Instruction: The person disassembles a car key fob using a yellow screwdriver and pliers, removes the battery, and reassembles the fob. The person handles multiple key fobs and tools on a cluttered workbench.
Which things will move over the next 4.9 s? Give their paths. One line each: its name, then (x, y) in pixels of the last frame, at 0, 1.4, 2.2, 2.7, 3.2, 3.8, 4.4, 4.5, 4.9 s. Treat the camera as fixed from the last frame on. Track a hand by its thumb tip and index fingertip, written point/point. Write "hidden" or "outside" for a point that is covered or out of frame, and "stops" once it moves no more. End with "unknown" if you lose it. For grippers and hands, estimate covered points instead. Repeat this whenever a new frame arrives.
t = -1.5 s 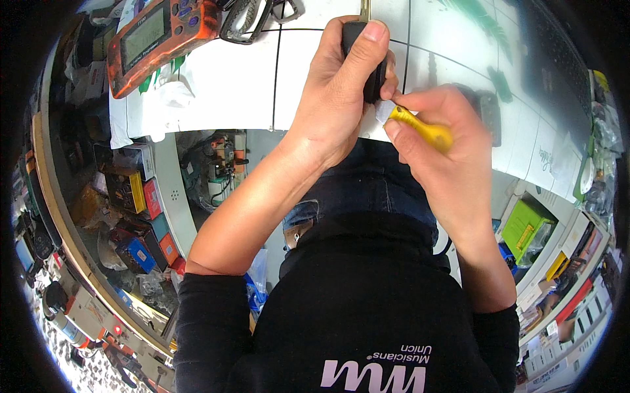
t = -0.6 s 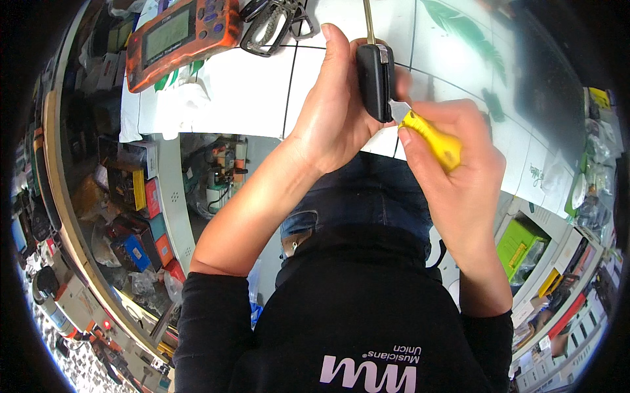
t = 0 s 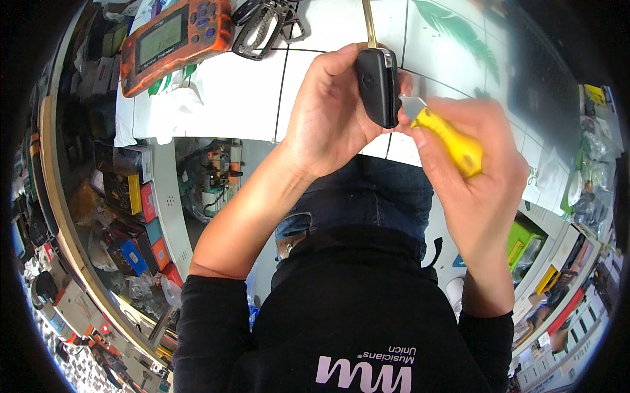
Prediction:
black flip key fob with metal blade: (378, 85) (375, 69) (390, 70) (396, 68) (396, 54) (382, 37) (443, 50) (437, 35) (402, 37)
yellow-handled pry tool: (446, 137) (479, 115) (466, 150) (460, 145) (454, 134) (492, 150) (504, 63) (504, 49) (505, 107)
left hand: (353, 47)/(390, 53) (403, 84)/(407, 70) (333, 15)/(395, 58) (353, 28)/(405, 59) (399, 26)/(415, 45) (365, 5)/(417, 39) (406, 48)/(411, 78) (417, 81)/(379, 35) outside/(436, 15)
right hand: (421, 137)/(431, 111) (454, 123)/(453, 102) (443, 153)/(447, 129) (439, 143)/(451, 116) (427, 125)/(446, 103) (453, 136)/(477, 110) (448, 66)/(489, 23) (458, 50)/(490, 15) (496, 99)/(490, 64)

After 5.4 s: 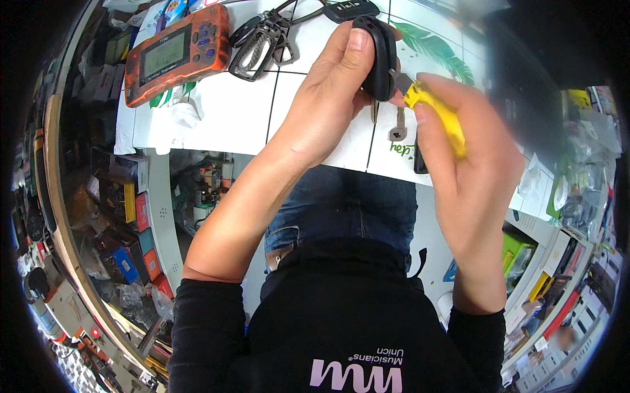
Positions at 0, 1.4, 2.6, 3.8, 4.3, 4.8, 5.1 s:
black flip key fob with metal blade: (379, 59) (361, 48) (308, 81) (375, 213) (335, 135) (330, 112) (335, 109)
yellow-handled pry tool: (435, 112) (419, 115) (417, 37) (429, 51) stops
black fob cover with blue-gray button pad: hidden (336, 32) (369, 51) stops
black fob back shell with battery holder: (420, 157) (420, 157) (420, 157) (420, 157) (420, 157) (428, 144) (433, 140)
left hand: (353, 25)/(398, 40) (376, 23)/(382, 42) (289, 49)/(341, 46) (385, 209)/(380, 191) (325, 112)/(335, 111) (342, 142)/(316, 80) (341, 149)/(325, 79)
right hand: (421, 113)/(423, 85) (402, 115)/(413, 94) (405, 44)/(407, 31) (386, 206)/(384, 191) (432, 183)/(455, 150) (424, 173)/(440, 124) (427, 172)/(445, 120)

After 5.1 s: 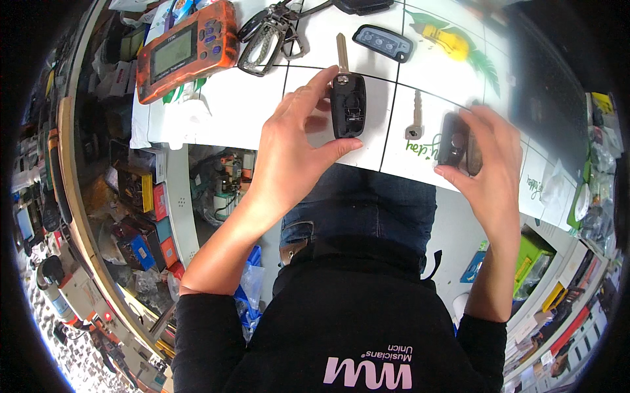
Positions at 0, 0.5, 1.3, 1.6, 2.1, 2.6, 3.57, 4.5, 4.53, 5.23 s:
black flip key fob with metal blade: (348, 104) (343, 109) (342, 111) (348, 112) (349, 114) (377, 172) (392, 190) (389, 192) stops
left hand: (354, 146)/(337, 73) (337, 146)/(334, 76) (342, 148)/(328, 81) (342, 147)/(335, 86) (340, 149)/(335, 83) (364, 203)/(366, 133) (385, 184)/(388, 163) (384, 180)/(387, 162) (384, 180)/(388, 162) (383, 186)/(385, 140)
right hand: (446, 172)/(466, 118) (457, 164)/(482, 116) (419, 151)/(418, 126) (422, 141)/(422, 126) (416, 127)/(420, 101) (384, 191)/(387, 166) (396, 206)/(397, 187) stops

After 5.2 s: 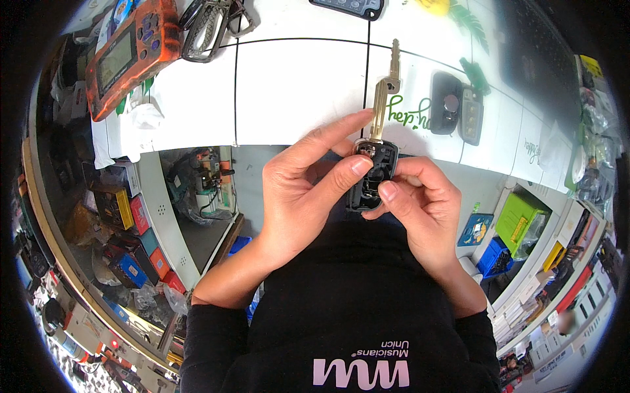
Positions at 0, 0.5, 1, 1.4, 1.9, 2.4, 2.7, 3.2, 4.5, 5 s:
black flip key fob with metal blade: (372, 174) (371, 172) (383, 165) (406, 169) (432, 166) (414, 168) (388, 165) (365, 96) (334, 76) (304, 68)
black fob back shell with battery holder: (446, 102) (446, 102) (446, 102) (446, 102) (446, 102) (446, 102) (446, 102) (446, 102) (458, 117) (460, 96)
silver coin cell battery: (451, 102) (451, 102) (451, 102) (451, 102) (451, 102) (451, 102) (451, 102) (451, 102) hidden (466, 95)
left hand: (365, 166)/(362, 112) (365, 167)/(360, 109) (363, 164)/(367, 121) (389, 183)/(390, 137) (395, 118)/(404, 99) (370, 122)/(383, 97) (368, 139)/(381, 115) (328, 63)/(369, 40) (317, 86)/(319, 35) (286, 81)/(293, 25)
right hand: (384, 187)/(380, 169) (384, 186)/(379, 167) (392, 180)/(391, 162) (395, 167)/(394, 141) (417, 161)/(406, 145) (399, 166)/(380, 149) (404, 155)/(360, 150) (491, 105)/(489, 84) (433, 123)/(443, 85) (460, 124)/(481, 95)

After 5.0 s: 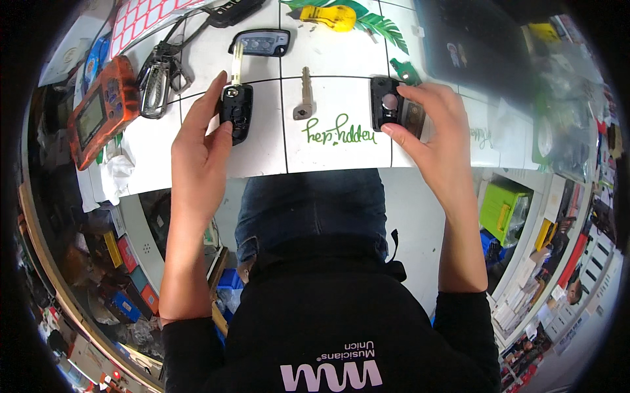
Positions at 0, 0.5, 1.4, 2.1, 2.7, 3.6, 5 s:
black flip key fob with metal blade: (235, 112) (236, 124) (248, 118) stops
black fob back shell with battery holder: (385, 103) (384, 105) (390, 109) (378, 106) (381, 118) (384, 119) hidden
silver coin cell battery: (390, 101) (389, 103) (393, 107) (382, 108) (382, 122) (389, 123) (473, 119)
small thin metal screwdriver: hidden hidden hidden hidden (413, 127) (406, 131) (493, 144)
left hand: (222, 126)/(221, 76) (213, 134)/(229, 86) (375, 144)/(382, 92) (364, 134)/(361, 97) (363, 137)/(376, 105) (373, 136)/(387, 118) (475, 108)/(464, 120)
right hand: (388, 131)/(405, 97) (408, 136)/(421, 103) outside (419, 67)/(419, 54) (417, 132)/(421, 128) (415, 139)/(420, 133) (457, 138)/(484, 110)

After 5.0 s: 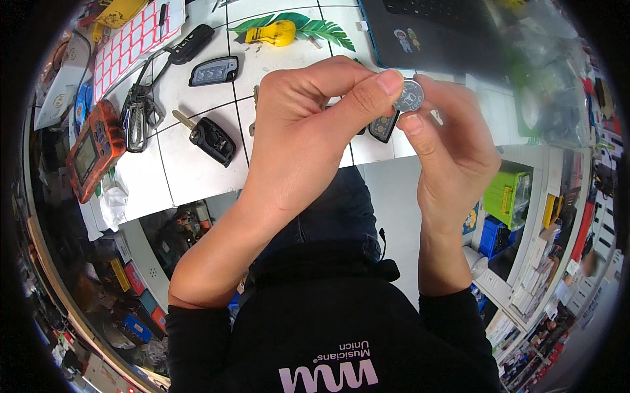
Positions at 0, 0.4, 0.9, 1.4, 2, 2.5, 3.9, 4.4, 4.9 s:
black fob back shell with battery holder: hidden (348, 119) (348, 119) (340, 119) (342, 119) (339, 115) (377, 108) (447, 113) (416, 46)
fob front shell with gray button pad: (384, 126) (384, 126) (384, 126) (384, 126) (384, 126) (384, 126) (391, 117) (452, 115) (403, 30)
silver coin cell battery: (408, 95) (378, 131) (354, 159) (352, 121) (353, 120) hidden hidden hidden hidden
small thin metal screwdriver: (435, 116) (390, 90) (355, 75) stops
left hand: (398, 83)/(398, 99) (327, 120)/(328, 110) (336, 179)/(352, 158) (332, 142)/(331, 108) (338, 144)/(333, 113) (339, 142)/(340, 121) (363, 123)/(355, 90) (390, 136)/(401, 101) (165, 168)/(139, 151)
right hand: (398, 120)/(419, 82) (389, 108)/(378, 93) (360, 166)/(356, 153) (358, 122)/(358, 112) (362, 116)/(363, 112) (356, 123)/(363, 115) (389, 118)/(396, 104) (446, 126)/(458, 108) (408, 53)/(413, 28)

